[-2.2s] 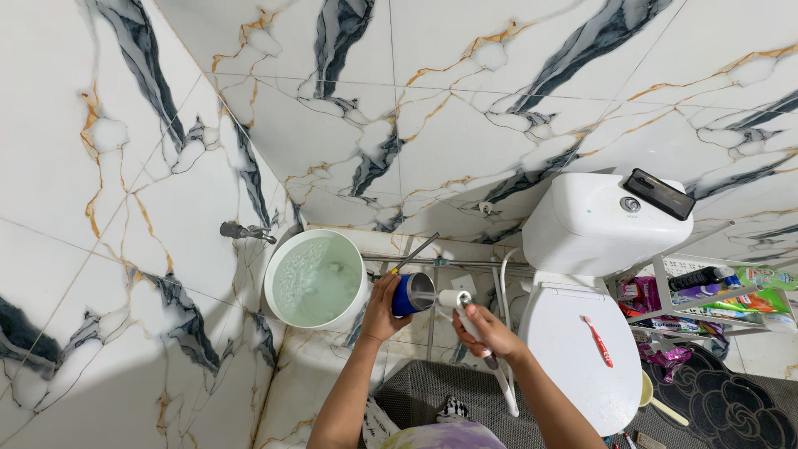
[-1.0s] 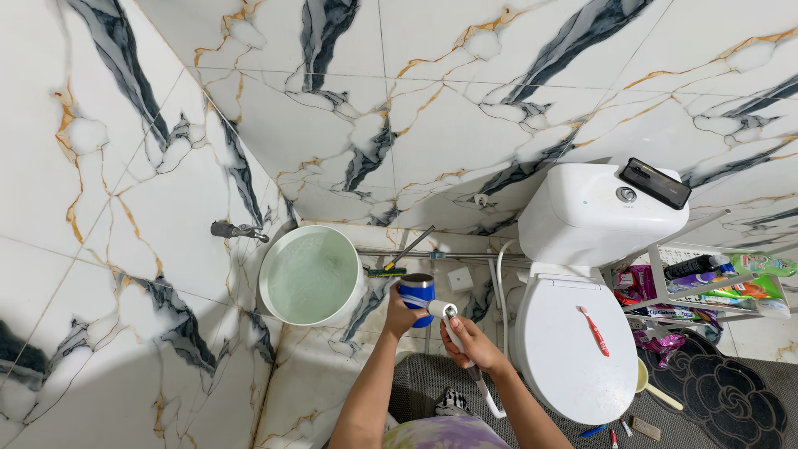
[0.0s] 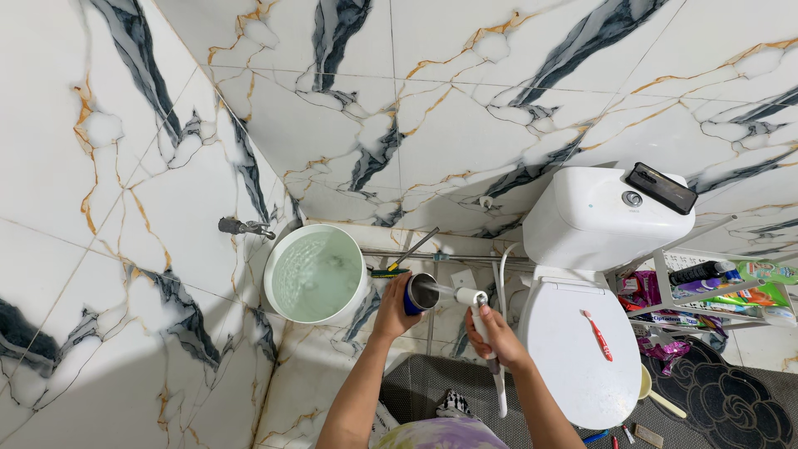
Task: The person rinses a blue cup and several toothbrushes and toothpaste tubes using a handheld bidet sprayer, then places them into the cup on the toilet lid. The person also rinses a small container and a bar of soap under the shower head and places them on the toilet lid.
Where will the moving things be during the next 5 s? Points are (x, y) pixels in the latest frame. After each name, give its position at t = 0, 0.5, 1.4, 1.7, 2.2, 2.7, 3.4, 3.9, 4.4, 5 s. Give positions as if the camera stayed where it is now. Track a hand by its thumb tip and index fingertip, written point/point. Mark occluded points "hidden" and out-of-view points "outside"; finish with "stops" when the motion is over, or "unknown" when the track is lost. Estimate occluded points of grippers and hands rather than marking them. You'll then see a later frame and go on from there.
blue metal cup: (420, 294) (419, 294) (419, 295) (415, 287) (425, 303) (428, 294) (431, 299) (429, 298) (433, 285) (443, 282)
white handheld bidet sprayer: (478, 312) (466, 322) (464, 324) (464, 327) (468, 318) (472, 326) (475, 322) (471, 325) (478, 320) (476, 315)
left hand: (424, 311)/(411, 268) (423, 309)/(408, 268) (394, 269)/(420, 271) (391, 268)/(417, 269) (438, 297)/(425, 278) (439, 311)/(422, 269) (435, 315)/(427, 277) (444, 318)/(423, 297) (445, 289)/(434, 288) (449, 276)/(429, 260)
right hand: (483, 302)/(470, 328) (475, 313)/(465, 336) (470, 316)/(461, 339) (470, 318)/(460, 340) (472, 310)/(460, 331) (475, 317)/(465, 338) (478, 315)/(469, 335) (476, 316)/(468, 338) (481, 313)/(472, 334) (480, 307)/(468, 326)

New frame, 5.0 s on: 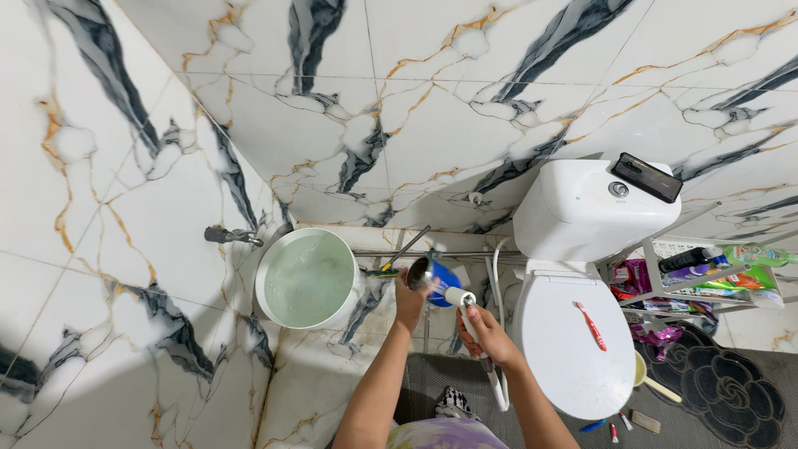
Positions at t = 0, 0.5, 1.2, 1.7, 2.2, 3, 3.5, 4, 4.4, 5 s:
blue metal cup: (433, 281) (423, 293) (475, 316) (447, 338) (494, 357) (598, 359) stops
white handheld bidet sprayer: (466, 312) (463, 316) (488, 343) (506, 387) outside (588, 444) outside (601, 431) (562, 388) (509, 379)
bright red toothbrush: (591, 327) (591, 327) (591, 327) (591, 327) (591, 327) (591, 327) (573, 344) (570, 315) (533, 320) (486, 320)
left hand: (439, 274)/(419, 259) (431, 306)/(415, 269) (455, 285)/(452, 286) (412, 311)/(441, 329) (497, 360)/(468, 324) (579, 382)/(570, 339) (565, 334)/(546, 328) (559, 303)/(557, 305) (527, 305)/(534, 305) (487, 300)/(497, 308)
right hand: (470, 304)/(460, 324) (461, 307)/(459, 328) (492, 335)/(477, 352) (515, 380)/(490, 388) outside/(572, 443) (611, 445)/(579, 435) outside/(583, 447) (621, 438)/(594, 422) (579, 390)/(550, 382) (520, 378)/(496, 375)

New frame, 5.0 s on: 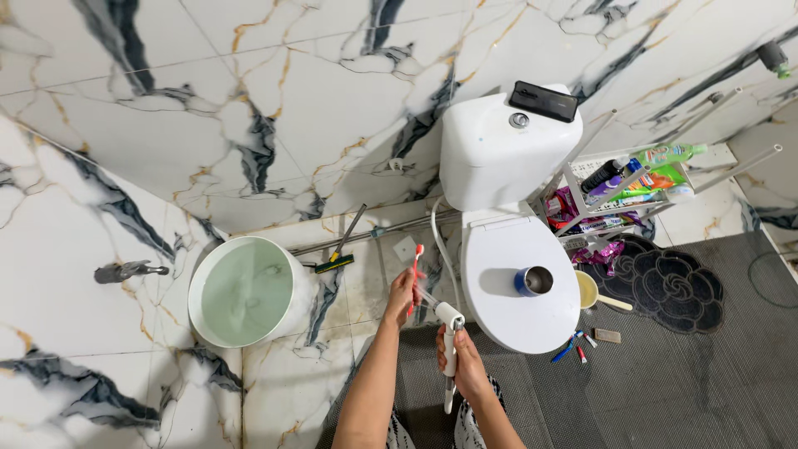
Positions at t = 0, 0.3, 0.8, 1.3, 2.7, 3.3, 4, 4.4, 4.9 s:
white handheld bidet sprayer: (450, 331) (444, 314) (429, 318) (421, 344) (509, 361) (536, 371) (588, 391) (587, 423) (582, 431)
bright red toothbrush: (415, 279) (400, 298) (383, 306) (377, 291) (494, 276) (530, 284) (544, 279) stops
left hand: (416, 259)/(430, 265) (407, 275)/(409, 261) (389, 263)/(401, 276) (376, 261)/(386, 257) (489, 275)/(487, 273) (526, 292)/(521, 277) (545, 413)/(528, 424) (533, 437)/(512, 442) (546, 398)/(537, 388)
right hand: (459, 327)/(438, 331) (452, 310)/(431, 314) (434, 313)/(416, 318) (423, 338)/(407, 344) (530, 347)/(495, 348) (560, 361)/(519, 357) (625, 398)/(583, 380) (614, 441)/(575, 418) (604, 444)/(577, 423)

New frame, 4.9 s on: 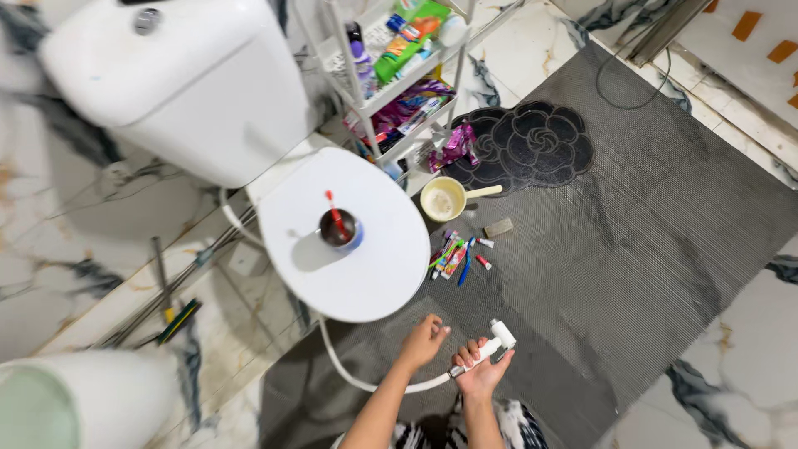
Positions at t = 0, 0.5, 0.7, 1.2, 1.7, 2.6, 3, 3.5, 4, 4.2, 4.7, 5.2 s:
white handheld bidet sprayer: (493, 344) (485, 313) (481, 318) (480, 290) (347, 310) (321, 319) (314, 323) (329, 335) (325, 321) (323, 319) (327, 323) (331, 319)
bunch of green and dark red toothbrushes: (443, 254) (443, 254) (448, 249) (445, 294) (307, 310) (285, 346) (277, 355) (265, 344) (292, 344) (294, 343) (296, 351) (302, 353)
left hand: (449, 328)/(440, 322) (447, 260)/(442, 244) (441, 251)/(439, 244) (436, 303)/(441, 297) (304, 292)/(308, 289) (266, 314)/(275, 314) (260, 325)/(265, 321) (249, 315)/(259, 310) (284, 311)/(289, 301) (289, 311)/(286, 303) (272, 315)/(289, 309) (289, 306)/(292, 307)
right hand: (519, 344)/(483, 341) (507, 308)/(480, 303) (500, 317)/(477, 311) (495, 295)/(470, 299) (362, 298)/(350, 325) (332, 306)/(324, 332) (324, 310)/(316, 336) (333, 324)/(330, 346) (333, 308)/(327, 333) (331, 306)/(325, 332) (334, 310)/(329, 334) (338, 308)/(332, 332)

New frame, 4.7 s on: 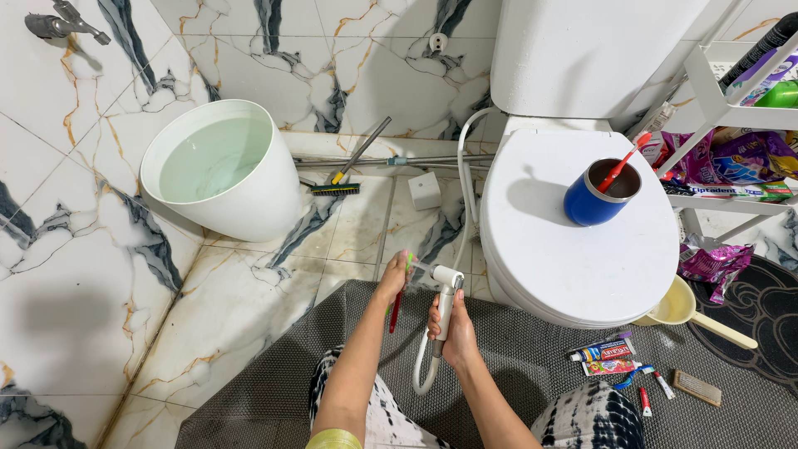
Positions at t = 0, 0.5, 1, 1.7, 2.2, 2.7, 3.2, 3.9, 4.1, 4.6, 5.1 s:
white handheld bidet sprayer: (446, 294) (453, 295) (452, 294) (465, 310) (477, 322) (486, 334) (496, 338) (520, 360) (530, 372) (543, 392) (567, 437)
bunch of green and dark red toothbrushes: (400, 289) (406, 294) (417, 282) (431, 275) (416, 251) (426, 244) (436, 237) (602, 166) (601, 166) (618, 184) (618, 184)
left hand: (408, 245)/(421, 256) (431, 250)/(427, 255) (420, 271)/(429, 253) (432, 261)/(435, 252) (414, 246)/(416, 234) (424, 239)/(426, 228) (430, 241)/(432, 231) (595, 152)/(597, 138) (591, 170)/(600, 137) (598, 176)/(582, 134) (595, 379)/(597, 369)
right hand: (464, 290)/(437, 306) (469, 292)/(441, 307) (468, 291)/(442, 306) (482, 308)/(455, 320) (496, 320)/(467, 331) (507, 335)/(476, 343) (523, 342)/(483, 343) (548, 368)/(505, 363) (559, 381)/(515, 372) (567, 408)/(532, 386) outside/(559, 426)

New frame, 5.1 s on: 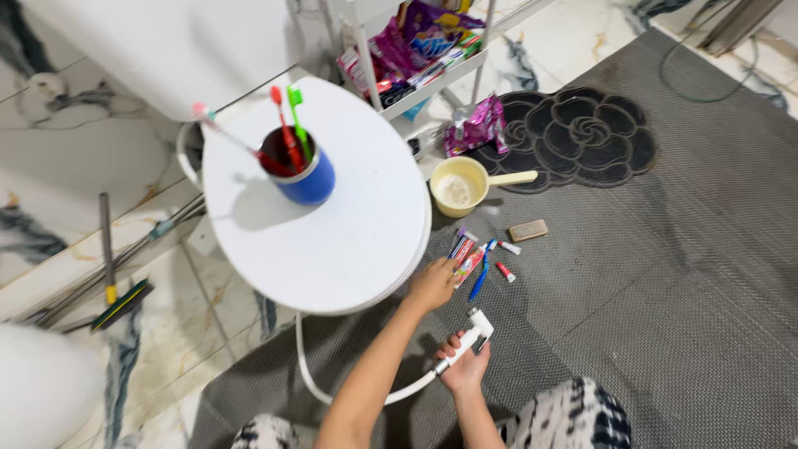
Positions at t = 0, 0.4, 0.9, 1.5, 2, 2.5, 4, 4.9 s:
white handheld bidet sprayer: (474, 333) (492, 353) (495, 371) (442, 329) (322, 335) (295, 327) (285, 337) (275, 332)
pair of toothpaste tubes: (465, 257) (466, 256) (464, 260) (382, 338) (245, 318) (230, 324) (208, 334) (231, 343)
left hand: (458, 275)/(456, 265) (464, 272)/(458, 256) (462, 263)/(458, 253) (384, 354)/(394, 324) (255, 307)/(249, 298) (255, 317)/(227, 312) (226, 337)/(197, 335) (238, 353)/(219, 335)
right hand: (489, 334)/(462, 331) (503, 361)/(480, 354) (508, 379)/(482, 380) (466, 331)/(432, 335) (336, 324)/(315, 344) (308, 314)/(290, 333) (294, 324)/(276, 340) (282, 319)/(265, 335)

